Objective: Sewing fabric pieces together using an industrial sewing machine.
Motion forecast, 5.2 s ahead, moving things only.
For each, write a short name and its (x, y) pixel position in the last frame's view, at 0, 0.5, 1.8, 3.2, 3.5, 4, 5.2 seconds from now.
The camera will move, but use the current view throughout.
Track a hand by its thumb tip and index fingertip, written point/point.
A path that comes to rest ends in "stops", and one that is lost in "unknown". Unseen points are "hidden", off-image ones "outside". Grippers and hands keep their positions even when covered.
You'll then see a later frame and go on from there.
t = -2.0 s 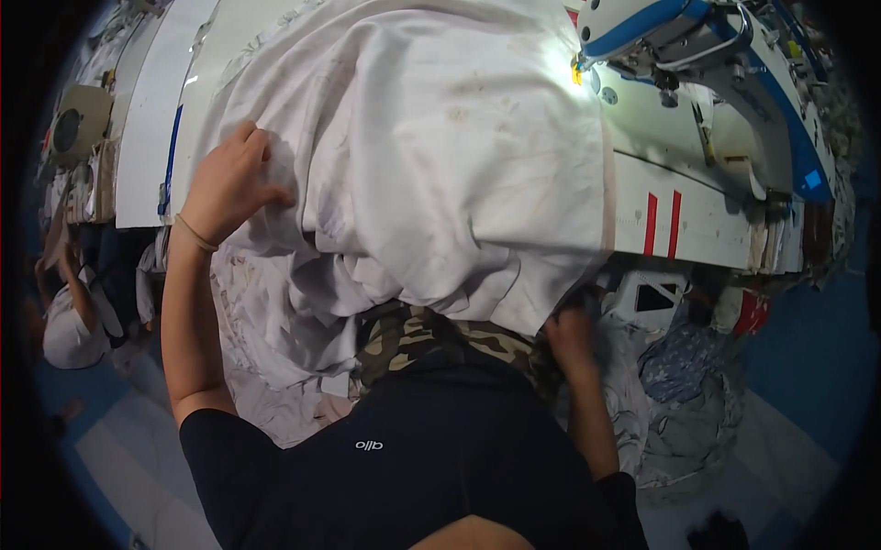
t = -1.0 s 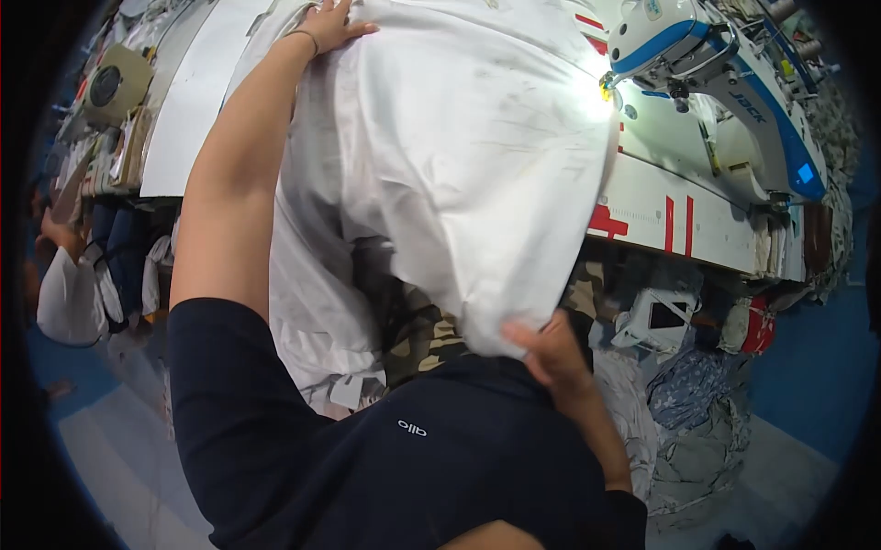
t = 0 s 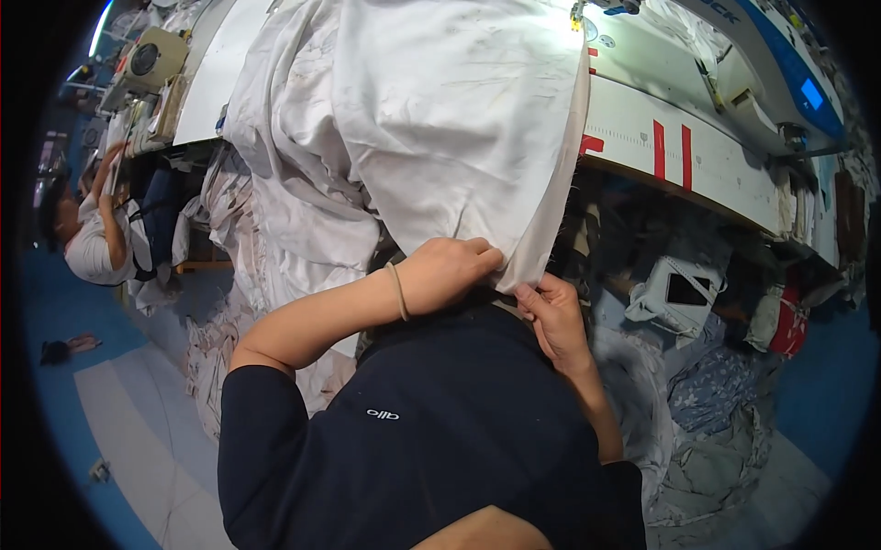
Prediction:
large white floral-print fabric: (427, 131) (430, 127) (453, 39) (422, 95) (414, 127) (384, 137) (398, 122)
left hand: (480, 279)/(486, 265) (520, 313)/(528, 302) (449, 23)/(443, 18) (379, 136)/(380, 121) (382, 243)/(360, 228) (149, 115)/(148, 103) (391, 44)/(380, 8)
right hand: (520, 289)/(510, 282) (525, 303)/(516, 300) (566, 209)/(558, 192) (541, 202)/(537, 188) (453, 193)/(467, 183) (596, 217)/(528, 134) (486, 227)/(486, 202)

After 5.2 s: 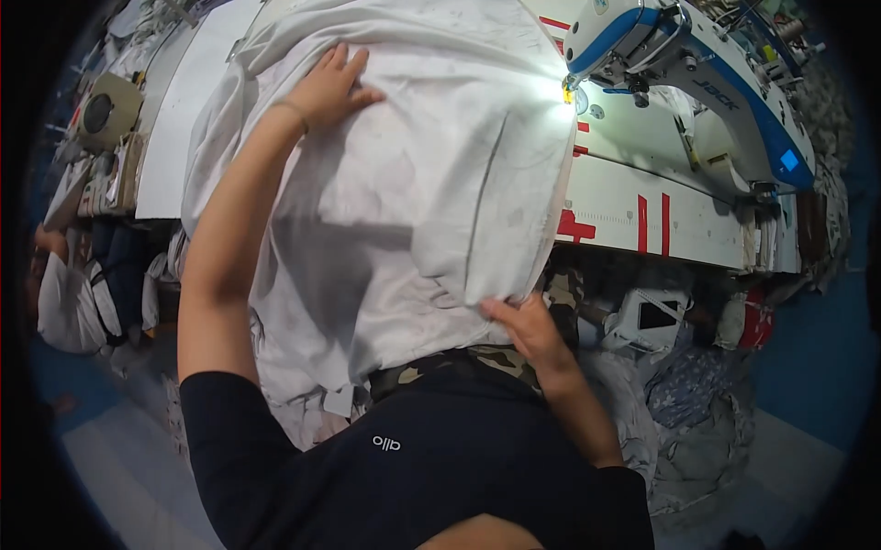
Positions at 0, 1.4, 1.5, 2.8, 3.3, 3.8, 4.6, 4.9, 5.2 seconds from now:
large white floral-print fabric: (392, 192) (423, 212) (428, 207) (455, 123) (400, 110) (412, 158) (395, 160) (419, 156) (402, 164)
left hand: (380, 101)/(367, 56) (540, 369)/(547, 357) (542, 367)/(549, 356) (434, 61)/(433, 58) (406, 26)/(408, 20) (450, 47)/(441, 37) (321, 20)/(314, 7) (360, 62)/(334, 42) (349, 62)/(335, 46)
right hand: (491, 302)/(487, 275) (569, 331)/(568, 316) (572, 320)/(568, 308) (584, 242)/(577, 235) (584, 168)/(574, 159) (618, 230)/(620, 207) (538, 351)/(546, 315) (524, 359)/(529, 335) (552, 279)/(566, 250)

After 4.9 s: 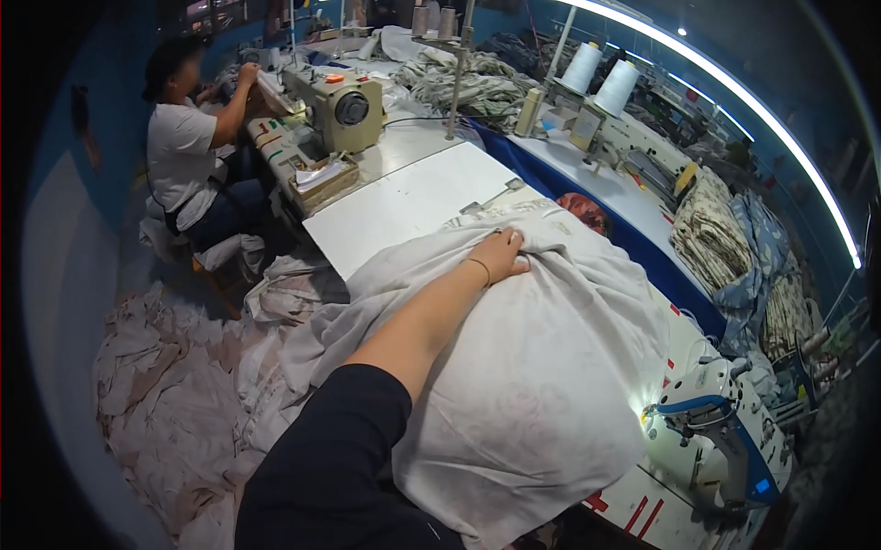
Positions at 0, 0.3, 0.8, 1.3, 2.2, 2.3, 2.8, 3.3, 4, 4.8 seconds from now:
large white floral-print fabric: (516, 371) (505, 370) (497, 361) (506, 358) (558, 349) (569, 356) (587, 382) (589, 393) (530, 385) (514, 415)
left hand: (529, 274)/(522, 242) (529, 273)/(530, 254) (517, 404)/(507, 376) (517, 393)/(523, 360) (518, 295)/(523, 278) (531, 295)/(535, 278) (545, 350)/(555, 338) (505, 484)/(515, 471) (480, 506)/(490, 502) outside
right hand: (474, 549)/(485, 536) (544, 505)/(563, 492) (495, 517)/(508, 493) (522, 515)/(524, 508) (521, 453)/(516, 453) (527, 453)/(522, 453) (516, 464)/(507, 461) (520, 480)/(511, 480) (491, 508)/(478, 512) (499, 548)/(494, 542)

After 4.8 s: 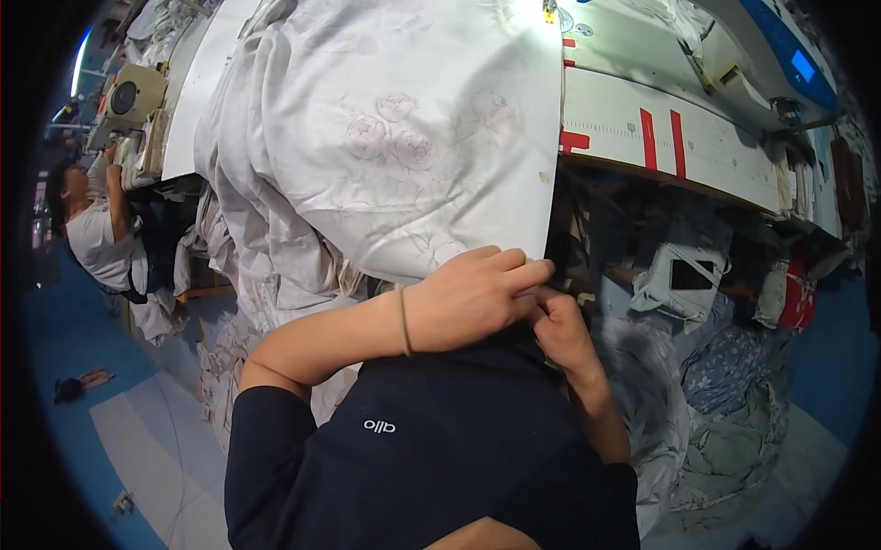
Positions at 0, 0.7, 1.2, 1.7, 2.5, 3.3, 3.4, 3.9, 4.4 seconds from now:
large white floral-print fabric: (385, 144) (408, 92) (415, 62) (424, 51) (408, 65) (378, 135) (386, 136) (387, 119) (392, 147)
left hand: (508, 315)/(516, 303) (382, 113)/(377, 90) (393, 58)/(391, 51) (420, 15)/(416, 12) outside outside outside (294, 55)/(294, 31) (469, 297)/(477, 278)
right hand: (521, 303)/(512, 298) (549, 260)/(539, 253) (548, 229)/(541, 220) (571, 151)/(558, 136) (573, 75)/(554, 65) (589, 312)/(584, 234) (530, 382)/(535, 292) (521, 190)/(524, 175) (504, 298)/(494, 296)

